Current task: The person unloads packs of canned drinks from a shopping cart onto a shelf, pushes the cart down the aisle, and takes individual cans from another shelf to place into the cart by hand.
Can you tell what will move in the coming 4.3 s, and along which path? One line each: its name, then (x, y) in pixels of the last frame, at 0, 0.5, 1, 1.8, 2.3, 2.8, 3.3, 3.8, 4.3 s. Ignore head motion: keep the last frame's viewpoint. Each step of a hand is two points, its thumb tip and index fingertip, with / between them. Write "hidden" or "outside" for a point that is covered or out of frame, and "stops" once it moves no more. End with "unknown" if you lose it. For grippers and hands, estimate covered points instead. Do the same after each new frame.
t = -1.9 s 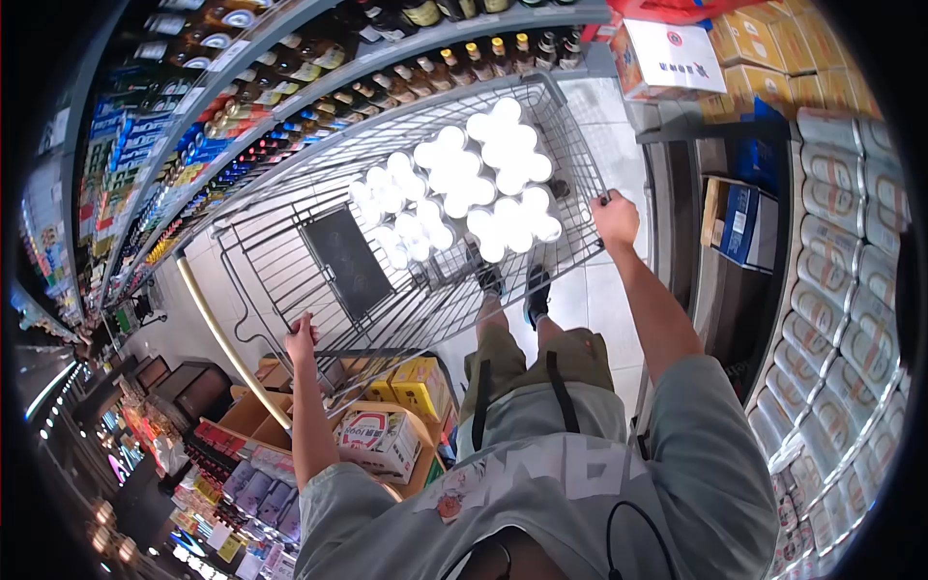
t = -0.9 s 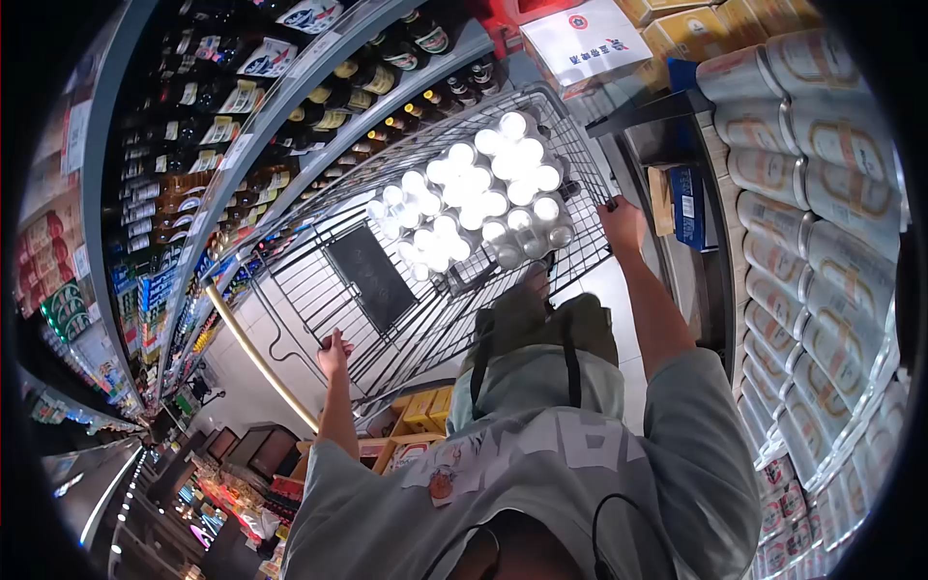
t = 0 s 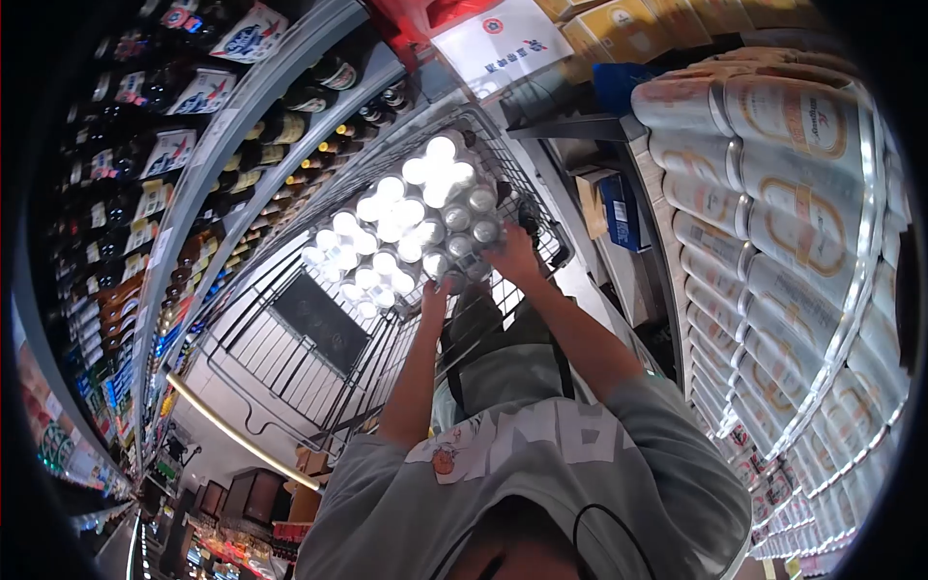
six-pack of silver cans: (464, 244) (465, 254) (494, 290) (687, 437) (727, 417) (740, 418) (743, 424) (753, 435) (757, 446)
left hand: (447, 277)/(436, 279) (453, 295)/(449, 286) (495, 381)/(491, 379) (712, 506)/(718, 497) (748, 469)/(756, 456) (743, 458)/(732, 428) (737, 451)/(701, 444) (745, 451)/(718, 437) (734, 459)/(735, 449)
right hand: (483, 252)/(504, 223) (499, 263)/(513, 253) (614, 389)/(625, 383) (710, 518)/(708, 509) (734, 493)/(733, 492) (728, 495)/(747, 491) (725, 485)/(773, 478) (734, 486)/(778, 473) (745, 478)/(787, 464)

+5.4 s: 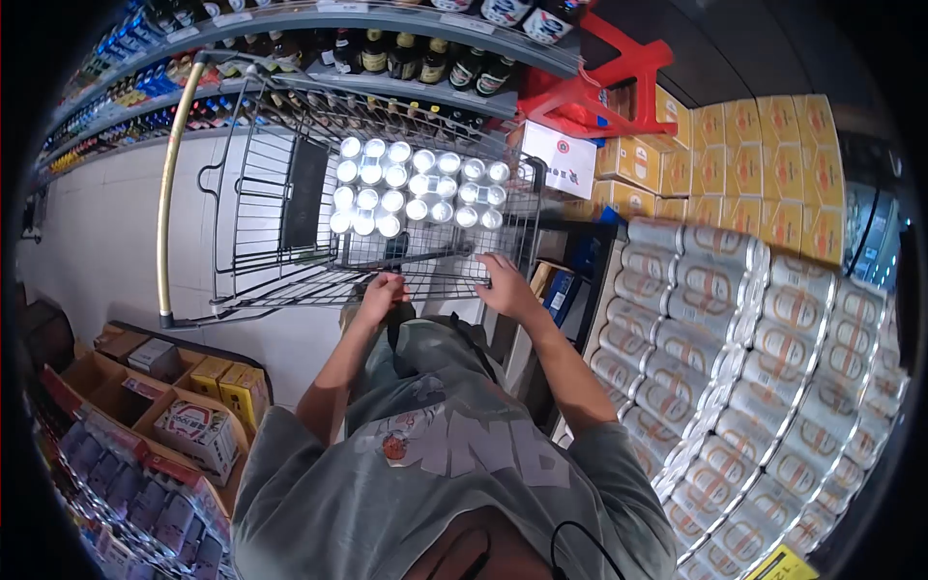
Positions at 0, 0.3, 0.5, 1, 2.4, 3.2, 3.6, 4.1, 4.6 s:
six-pack of silver cans: (481, 194) (481, 194) (485, 198) (492, 202) (500, 221) (631, 403) (716, 537) (659, 554) (644, 537)
left hand: (399, 278)/(402, 279) (396, 271)/(403, 277) (373, 258)/(395, 264) (374, 253)/(397, 260) (407, 230)/(421, 239) (624, 346)/(635, 331) (713, 546)/(730, 507) (634, 562)/(689, 517) (618, 544)/(670, 519)
right hand: (478, 288)/(479, 257) (504, 232)/(482, 220) (489, 204)/(465, 203) (479, 203)/(457, 201) (515, 228)/(484, 205) (653, 474)/(715, 422) outside outside/(699, 579) (647, 576)/(685, 566)

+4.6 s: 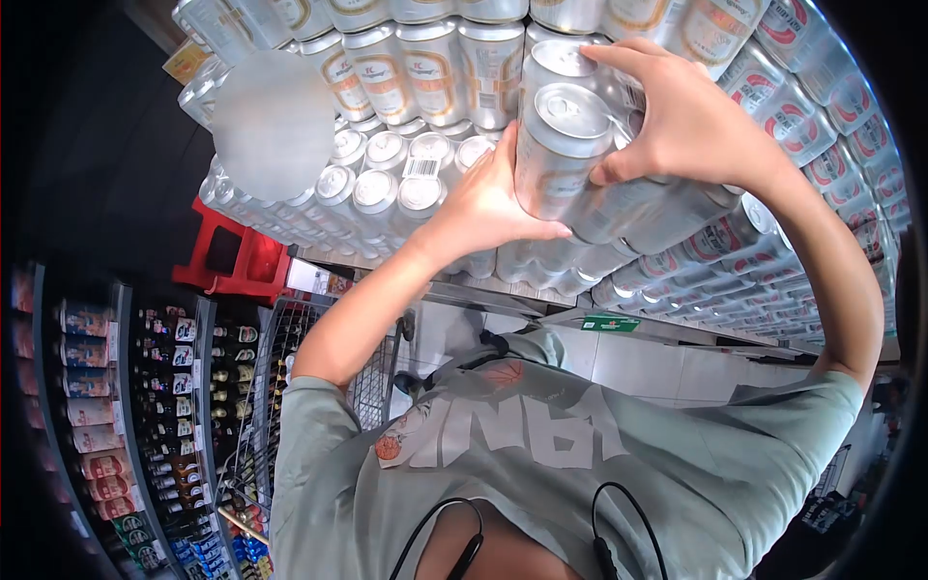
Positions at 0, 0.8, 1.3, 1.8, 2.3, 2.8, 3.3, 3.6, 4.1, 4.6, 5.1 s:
wire shopping cart with yellow handle: (283, 406) (283, 406) (283, 406) (283, 406) (283, 406) (283, 406) (283, 406) (283, 406) (283, 406) (297, 445) (290, 441)
six-pack of silver cans: (616, 145) (601, 150) (618, 152) (616, 150) (607, 147) (604, 159) (629, 162) stops
left hand: (558, 241)/(521, 127) (553, 236)/(509, 150) (540, 237)/(505, 163) (540, 229)/(508, 174) (529, 236)/(504, 180) (482, 266)/(458, 214) (374, 359)/(372, 351) (343, 372)/(341, 366) (282, 476)/(273, 477) (293, 499)/(292, 507) (286, 496)/(288, 500)
right hand: (618, 167)/(599, 51) (599, 187)/(568, 36) (675, 217)/(683, 124) (662, 210)/(683, 135) (658, 200)/(688, 137) (660, 193)/(698, 141) (662, 177)/(718, 133) (314, 238)/(301, 205) (302, 384)/(281, 360) (315, 392)/(293, 359) (314, 389)/(289, 358)

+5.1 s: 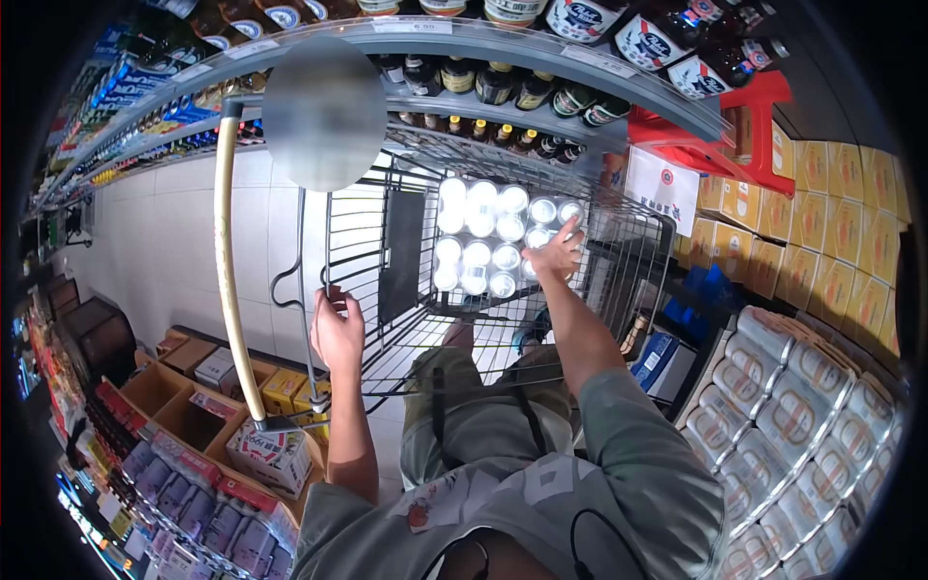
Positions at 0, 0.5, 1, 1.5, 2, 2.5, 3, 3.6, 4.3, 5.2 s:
wire shopping cart with yellow handle: (457, 268) (467, 263) (489, 269) stops
six-pack of silver cans: (552, 236) (574, 288) (691, 410) outside outside outside outside outside outside outside
left hand: (346, 296)/(338, 294) (352, 299)/(329, 285) (626, 387)/(653, 437) outside outside (714, 555)/(739, 550) (711, 555)/(740, 545) (665, 526)/(697, 521) (532, 470)/(537, 448) (449, 407)/(448, 385)
right hand: (526, 253)/(577, 217) (561, 309)/(586, 251) (658, 437)/(682, 370) outside outside outside outside outside (638, 574)/(643, 569) (497, 497)/(489, 485)

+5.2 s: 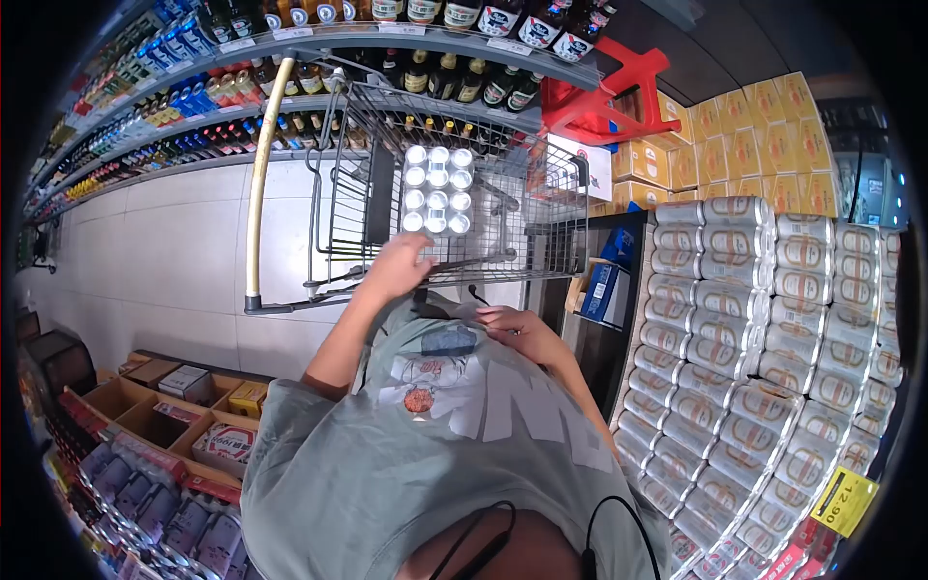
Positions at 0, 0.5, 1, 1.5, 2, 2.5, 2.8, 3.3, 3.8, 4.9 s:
wire shopping cart with yellow handle: (432, 200) (433, 199) (431, 201) (424, 206) (419, 221) (419, 220) (419, 218) (417, 216) (437, 199) (437, 199)
six-pack of silver cans: (436, 210) (436, 210) (436, 210) (436, 210) (431, 212) (435, 214) (434, 214) (436, 214) (484, 210) (802, 337)
left hand: (432, 260)/(429, 245) (329, 224)/(307, 212) (326, 221)/(322, 221) (321, 223)/(319, 224) (318, 228)/(319, 220) (318, 231)/(319, 222) (316, 231)/(318, 222) (317, 228)/(318, 221) (374, 275)/(349, 241) (821, 304)/(785, 342)
right hand: (488, 335)/(479, 325) (497, 334)/(500, 326) (457, 329)/(474, 320) (436, 248)/(439, 215) (443, 226)/(415, 201) (448, 226)/(413, 198) (443, 223)/(414, 197) (449, 233)/(414, 200) (497, 237)/(464, 190) (804, 371)/(837, 324)

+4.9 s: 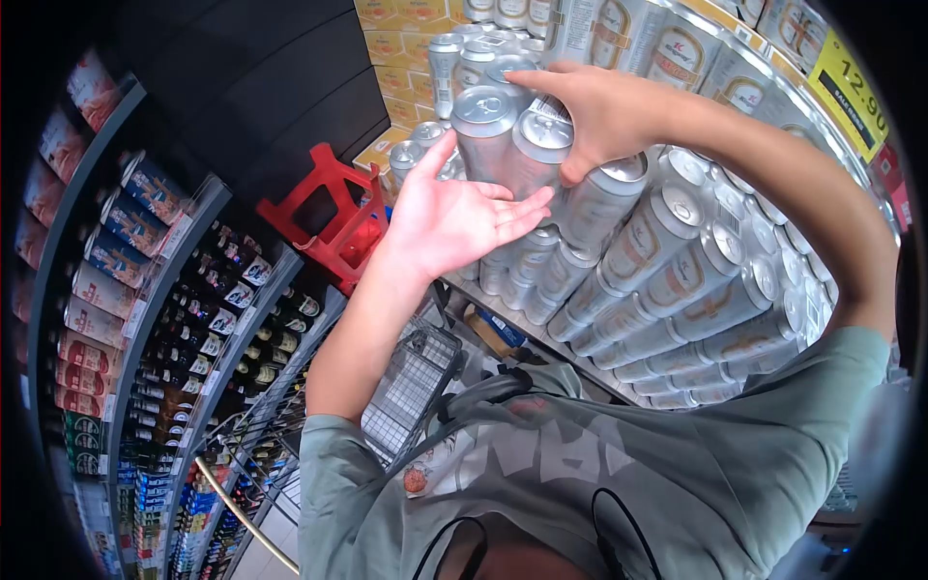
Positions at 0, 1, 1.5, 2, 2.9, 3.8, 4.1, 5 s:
wire shopping cart with yellow handle: (362, 420) (362, 420) (362, 420) (362, 420) (350, 431) (352, 449) (348, 449) (345, 444)
six-pack of silver cans: (544, 145) (557, 167) (562, 170) (509, 191) hidden hidden hidden hidden
six-pack of silver cans: (325, 404) (325, 404) (325, 404) (325, 404) (325, 404) (315, 415) stops
left hand: (450, 131)/(528, 194) (505, 221)/(486, 193) (496, 239)/(477, 197) (374, 411)/(367, 398) (290, 490)/(286, 492) (293, 501)/(290, 504) (293, 504)/(289, 506) (299, 510)/(275, 512)
right hand: (577, 170)/(514, 74) (595, 179)/(549, 89) (585, 178)/(542, 82) (531, 186)/(468, 114) (309, 411)/(281, 404) (327, 414)/(302, 424) (330, 419)/(301, 428) (340, 423)/(292, 430)

